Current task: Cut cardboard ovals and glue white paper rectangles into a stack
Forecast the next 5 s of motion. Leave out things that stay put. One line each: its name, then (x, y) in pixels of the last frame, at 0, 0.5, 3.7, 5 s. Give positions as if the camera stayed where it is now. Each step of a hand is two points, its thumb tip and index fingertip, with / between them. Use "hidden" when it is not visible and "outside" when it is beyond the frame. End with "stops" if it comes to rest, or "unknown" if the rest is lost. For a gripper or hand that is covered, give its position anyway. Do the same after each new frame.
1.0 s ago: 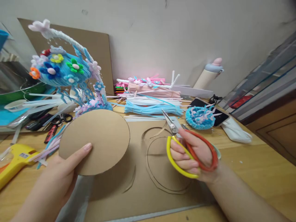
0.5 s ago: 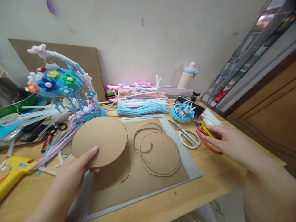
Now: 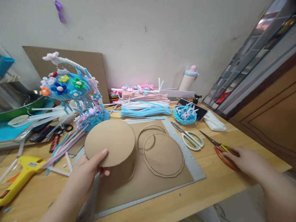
smooth-cut cardboard disc: (110, 143) (113, 141) (122, 149) hidden
white-handled scissors: (189, 137) (187, 136) (182, 143) hidden
rough-cut cardboard with drawn circle: (164, 155) (164, 155) (164, 155) (121, 157)
left hand: (110, 149)/(109, 151) (113, 154)/(113, 155) (141, 190)/(143, 168) (111, 142)/(107, 140)

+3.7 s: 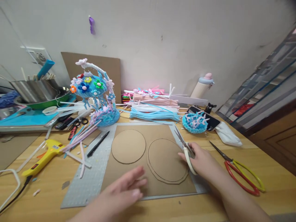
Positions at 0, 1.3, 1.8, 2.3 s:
white-handled scissors: (186, 150) hidden (153, 139) (153, 141)
rough-cut cardboard with drawn circle: (167, 160) (126, 151) (124, 150) (121, 150)
left hand: (142, 185)/(146, 167) (119, 138)/(115, 136) (119, 142)/(110, 137) (118, 144)/(106, 136)

